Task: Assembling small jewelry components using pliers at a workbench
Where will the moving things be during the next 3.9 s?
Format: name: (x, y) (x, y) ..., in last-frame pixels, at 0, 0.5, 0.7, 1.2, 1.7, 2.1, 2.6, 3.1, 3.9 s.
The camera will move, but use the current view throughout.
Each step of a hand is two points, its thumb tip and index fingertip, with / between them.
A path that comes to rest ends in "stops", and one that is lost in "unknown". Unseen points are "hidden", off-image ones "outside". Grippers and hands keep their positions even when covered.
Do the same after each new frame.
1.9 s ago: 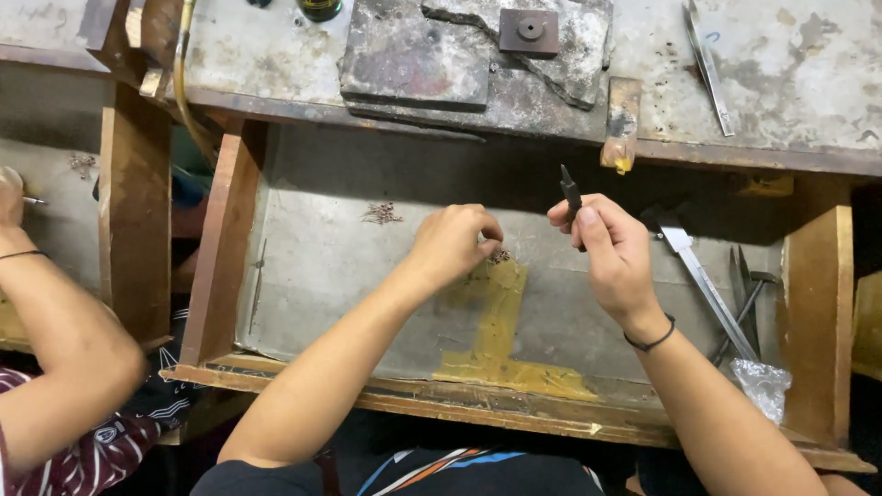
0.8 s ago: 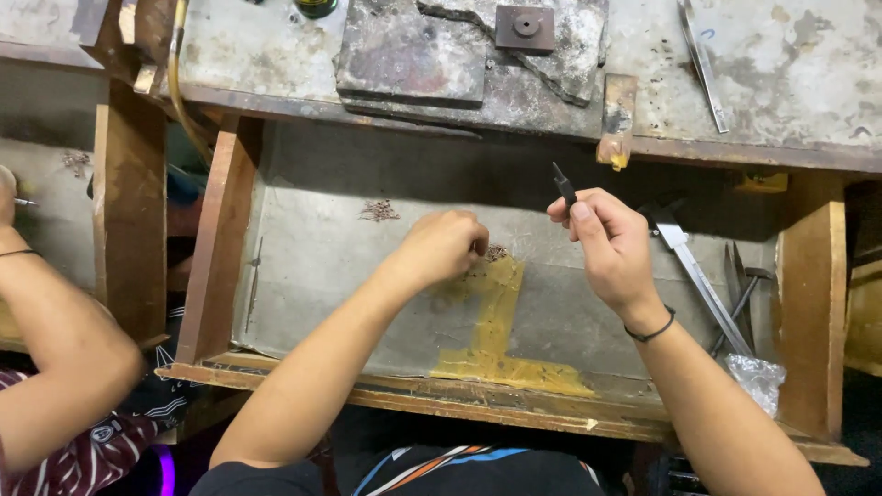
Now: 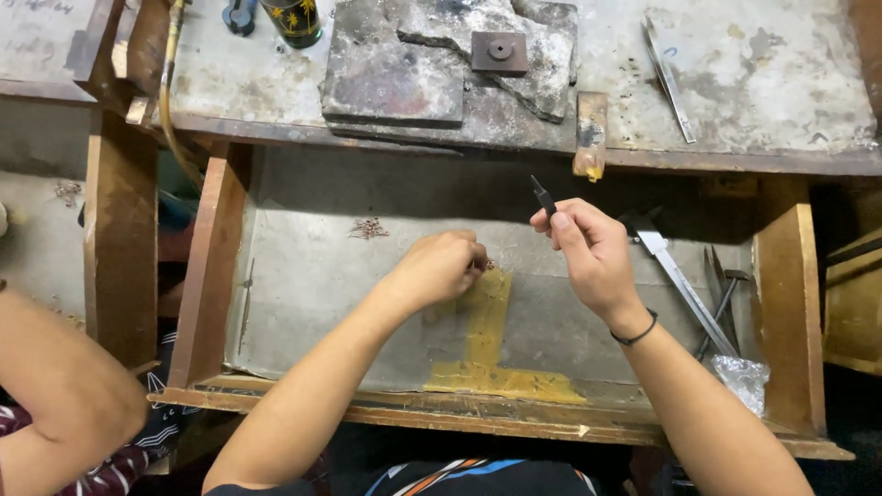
small dark pliers: (550, 208) (533, 224) (525, 233) (522, 233) (522, 232) (522, 232) (521, 232) (525, 229) (546, 215)
left hand: (475, 275)/(476, 273) (484, 221)/(490, 212) (484, 213)/(490, 204) (487, 216)/(489, 207) (487, 214)/(489, 205) (494, 217)/(489, 202) (492, 222)/(488, 208) (488, 220)/(486, 210) (494, 225)/(499, 195)
right hand: (561, 212)/(558, 255) (538, 225)/(545, 262) (528, 233)/(540, 264) (524, 235)/(536, 265) (524, 236)/(536, 267) (522, 233)/(538, 270) (522, 232)/(535, 262) (526, 233)/(540, 255) (547, 219)/(559, 247)

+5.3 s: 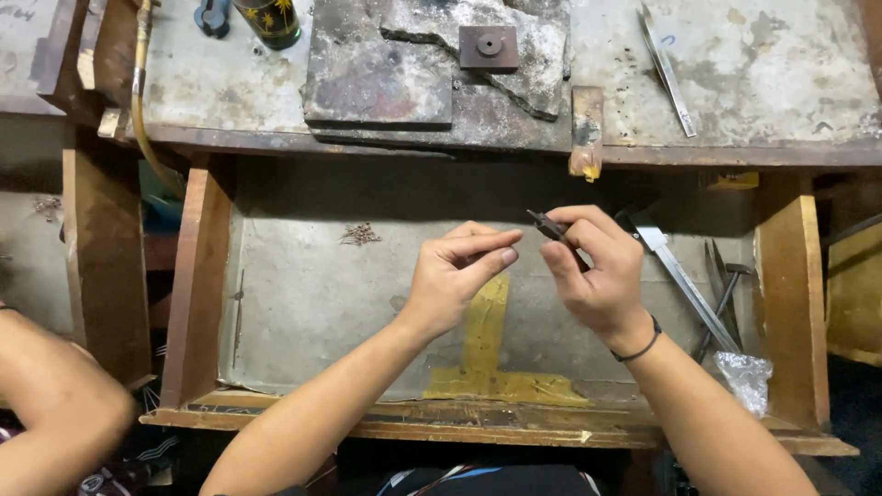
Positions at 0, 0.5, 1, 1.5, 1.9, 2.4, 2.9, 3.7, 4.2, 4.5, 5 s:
small dark pliers: (555, 231) (542, 232) (540, 233) (537, 235) (537, 239) (545, 229) (534, 218) (539, 208) (523, 217) (519, 219) (515, 220)
thin metal jewelry pin: hidden (505, 223) (505, 226) (503, 227) (502, 231) (505, 233) (515, 258) (518, 246) (516, 250) (510, 247) (508, 244)
left hand: (516, 254)/(516, 228) (498, 246)/(496, 215) (500, 248)/(498, 216) (502, 247)/(499, 215) (502, 254)/(500, 222) (502, 248)/(501, 217) (516, 266)/(508, 202) (511, 255)/(517, 236) (510, 250)/(514, 235) (505, 245)/(509, 233) (504, 244)/(505, 236)
right hand: (543, 235)/(566, 263) (548, 232)/(558, 260) (541, 235)/(555, 261) (540, 236)/(556, 266) (542, 239)/(560, 269) (543, 240)/(559, 261) (523, 245)/(527, 247) (530, 234)/(529, 251) (519, 238)/(519, 258) (514, 242)/(513, 254) (506, 246)/(506, 255)

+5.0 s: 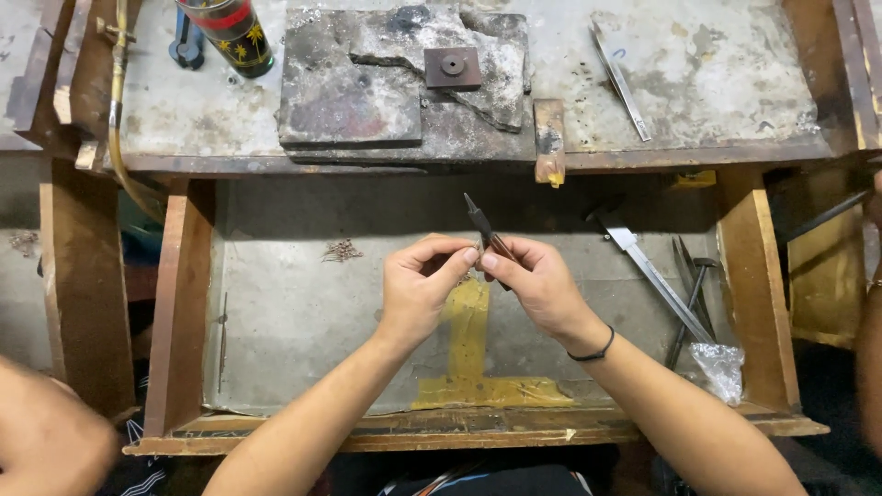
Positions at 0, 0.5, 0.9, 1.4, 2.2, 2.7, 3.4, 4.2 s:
small dark pliers: (485, 227) (487, 228) (486, 230) (497, 245) (498, 248) (497, 248) (492, 251) (480, 272)
thin metal jewelry pin: (480, 251) (482, 249) (479, 247) (465, 236) stops
left hand: (475, 250)/(476, 242) (478, 250)/(479, 237) (474, 248)/(477, 236) (462, 242)/(463, 227) (459, 247)/(460, 232) (460, 247)/(461, 232) (455, 248)/(452, 232) (457, 243)/(460, 226)
right hand: (478, 253)/(479, 261) (476, 251)/(479, 263) (481, 253)/(486, 271) (498, 254)/(504, 279) (495, 257)/(507, 276) (495, 257)/(507, 276) (487, 257)/(505, 275) (497, 283)/(500, 311)

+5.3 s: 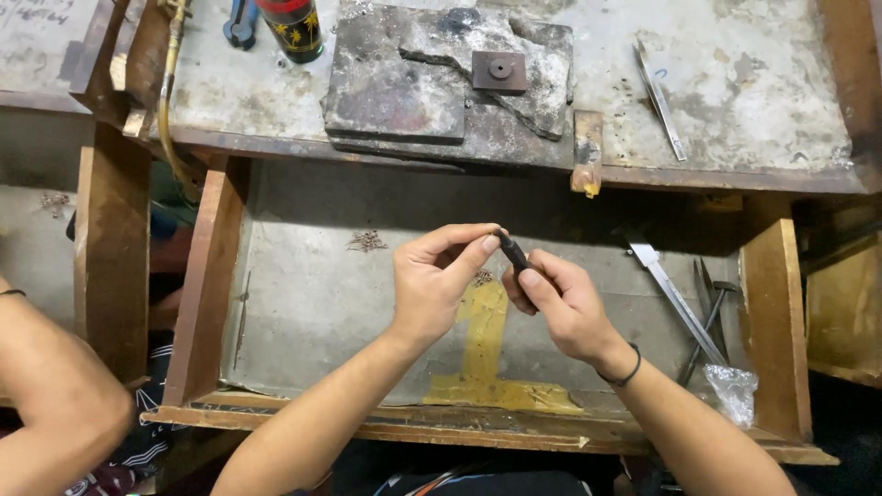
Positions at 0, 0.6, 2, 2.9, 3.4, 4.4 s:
small dark pliers: (518, 260) (521, 264) (528, 267) (541, 311) (545, 331) (527, 259)
thin metal jewelry pin: (499, 233) (500, 238) (503, 244) (525, 294) (526, 314) (505, 235)
left hand: (496, 239)/(496, 222) (499, 247)/(498, 232) (502, 251)/(504, 239) (520, 295)/(532, 281) (523, 320)/(537, 307) (506, 242)/(508, 230)
right hand: (523, 267)/(524, 303) (522, 269)/(518, 301) (521, 269)/(537, 306) (550, 312)/(577, 336) (555, 326)/(588, 342) (535, 264)/(534, 295)

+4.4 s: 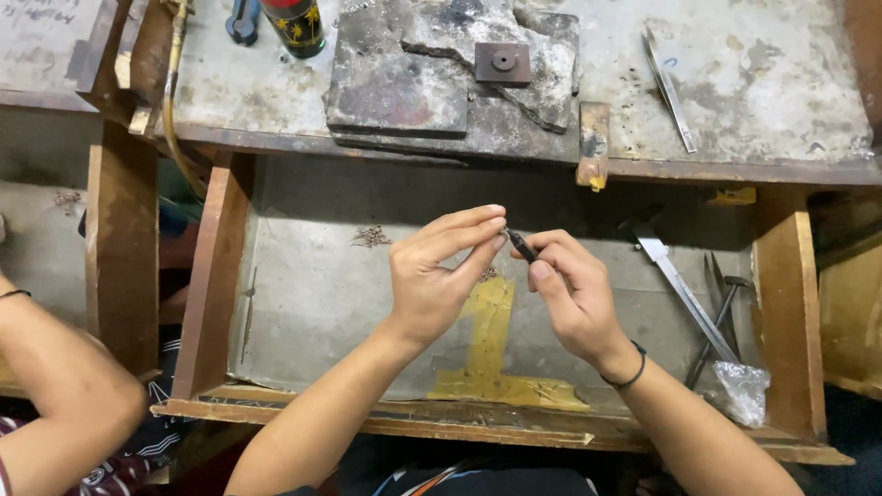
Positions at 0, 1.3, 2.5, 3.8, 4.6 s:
small dark pliers: (528, 254) (488, 310) (530, 257) (532, 213) (517, 216)
thin metal jewelry pin: (504, 230) (462, 231) hidden hidden hidden
left hand: (505, 237)/(506, 225) (459, 234)/(462, 228) (359, 231)/(368, 211) (459, 254)/(467, 253) (495, 237)/(494, 226)
right hand: (536, 259)/(535, 291) (492, 313)/(519, 319) (529, 264)/(552, 275) (534, 222)/(555, 240) (497, 251)/(530, 261)

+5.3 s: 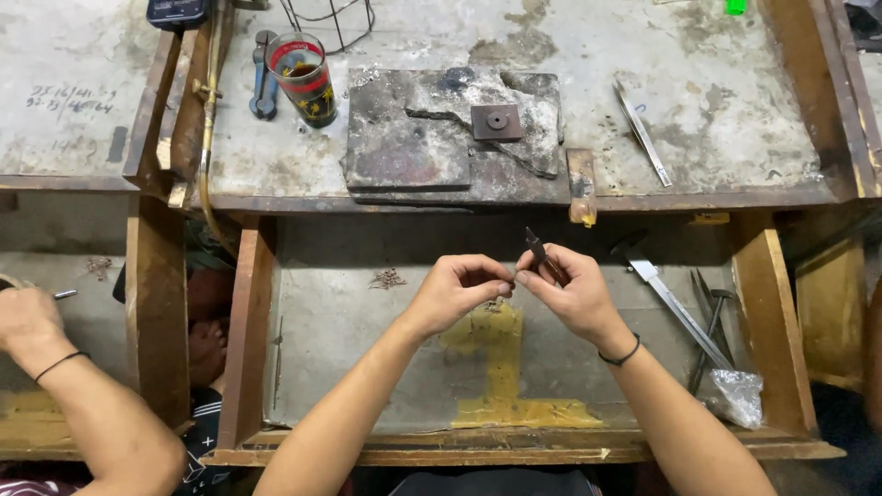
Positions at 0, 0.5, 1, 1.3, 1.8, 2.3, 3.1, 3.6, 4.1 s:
small dark pliers: (540, 255) (521, 260) (521, 260) (521, 262) (520, 263) (525, 255) stops
thin metal jewelry pin: (513, 280) (492, 239) (495, 242) (496, 244) (495, 246) (494, 248) (499, 248) stops
left hand: (511, 290)/(516, 276) (490, 253)/(488, 240) (493, 253)/(490, 242) (495, 256)/(492, 245) (491, 255)/(490, 245) (492, 257)/(484, 249) (495, 257)/(495, 239) stops
right hand: (519, 279)/(548, 294) (526, 261)/(540, 285) (522, 262)/(537, 288) (522, 264)/(536, 292) (518, 264)/(535, 292) (527, 256)/(541, 288) stops

